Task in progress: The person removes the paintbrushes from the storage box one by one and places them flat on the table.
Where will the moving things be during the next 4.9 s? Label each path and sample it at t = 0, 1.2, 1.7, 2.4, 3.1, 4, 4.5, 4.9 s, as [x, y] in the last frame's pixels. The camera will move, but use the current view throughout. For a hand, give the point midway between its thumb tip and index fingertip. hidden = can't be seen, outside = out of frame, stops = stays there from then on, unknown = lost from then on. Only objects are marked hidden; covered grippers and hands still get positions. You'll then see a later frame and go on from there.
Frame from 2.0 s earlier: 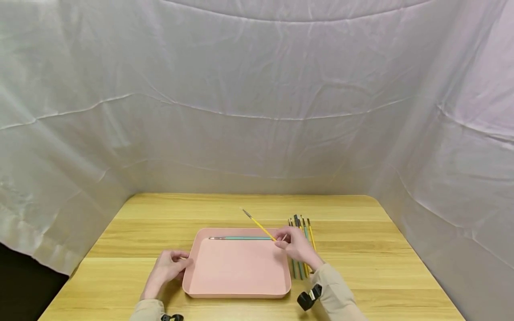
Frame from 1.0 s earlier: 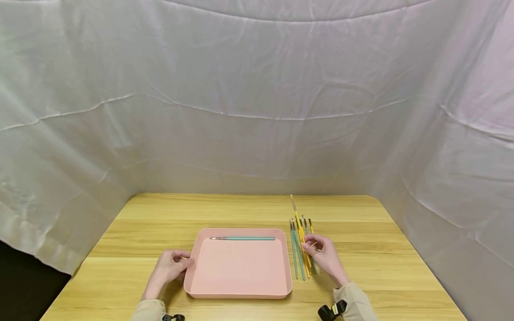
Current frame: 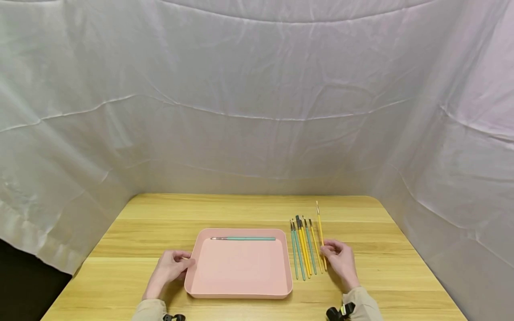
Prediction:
yellow paintbrush: [321, 235] [319, 244] [319, 244] [318, 245] [322, 246] stops
right hand: [323, 245] [323, 251] [322, 251] [320, 252] [319, 247] [263, 242] [255, 241] [254, 244]

